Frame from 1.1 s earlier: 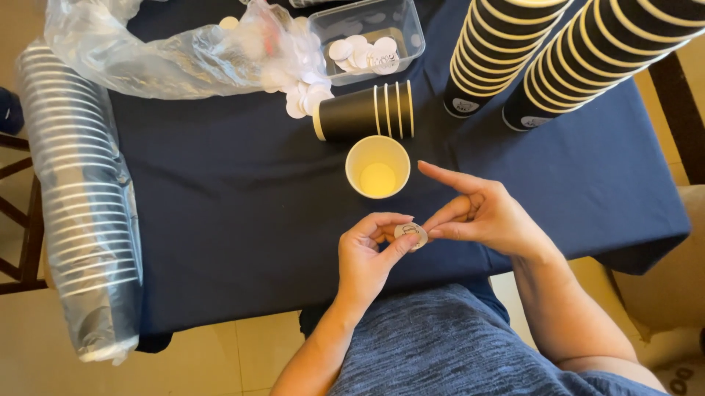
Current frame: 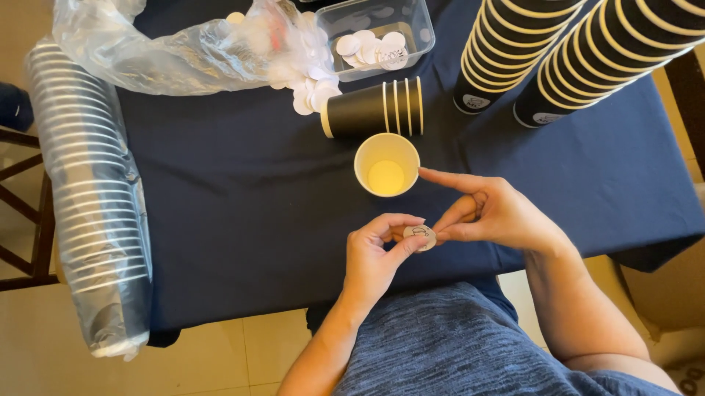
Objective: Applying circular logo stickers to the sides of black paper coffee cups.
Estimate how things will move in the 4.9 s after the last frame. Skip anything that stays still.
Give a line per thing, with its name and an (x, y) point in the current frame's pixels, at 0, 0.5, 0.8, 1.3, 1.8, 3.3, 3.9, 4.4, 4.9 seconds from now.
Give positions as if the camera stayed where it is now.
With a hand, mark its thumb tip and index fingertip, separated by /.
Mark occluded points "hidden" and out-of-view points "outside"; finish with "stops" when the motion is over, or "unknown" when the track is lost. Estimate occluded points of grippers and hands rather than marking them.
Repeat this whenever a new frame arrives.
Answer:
single black paper cup: (387, 166) (387, 166) (387, 166) (387, 166) (387, 166) (387, 166) (387, 166) (398, 187) (398, 191)
round white logo sticker: (420, 238) (420, 238) (419, 238) (421, 241) (419, 238) (444, 170) (424, 134) (463, 93) (430, 197)
left hand: (432, 239)/(425, 220) (430, 239)/(425, 218) (431, 241)/(425, 217) (432, 247)/(431, 229) (432, 241)/(429, 226) (282, 105)/(280, 104) (351, 189)/(337, 125) (410, 210)/(389, 155) (402, 204)/(381, 158)
right hand: (442, 241)/(421, 172) (437, 240)/(420, 176) (437, 239)/(423, 172) (434, 242)/(424, 183) (426, 238)/(428, 228) (459, 168)/(460, 172) (426, 193)/(437, 144) (432, 185)/(461, 113) (444, 195)/(446, 197)

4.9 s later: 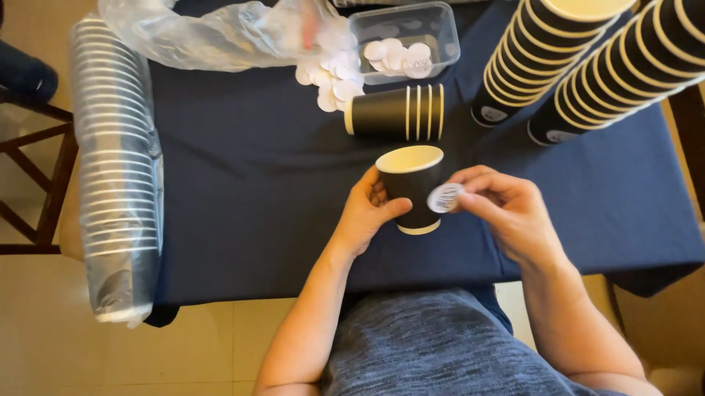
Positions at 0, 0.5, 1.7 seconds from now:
round white logo sticker: (445, 198) (429, 206) (424, 205)
left hand: (415, 204)/(398, 159) (411, 196)/(375, 142) (415, 197)/(395, 152)
right hand: (459, 197)/(461, 199) (438, 201)/(439, 206) (438, 203)/(440, 208)

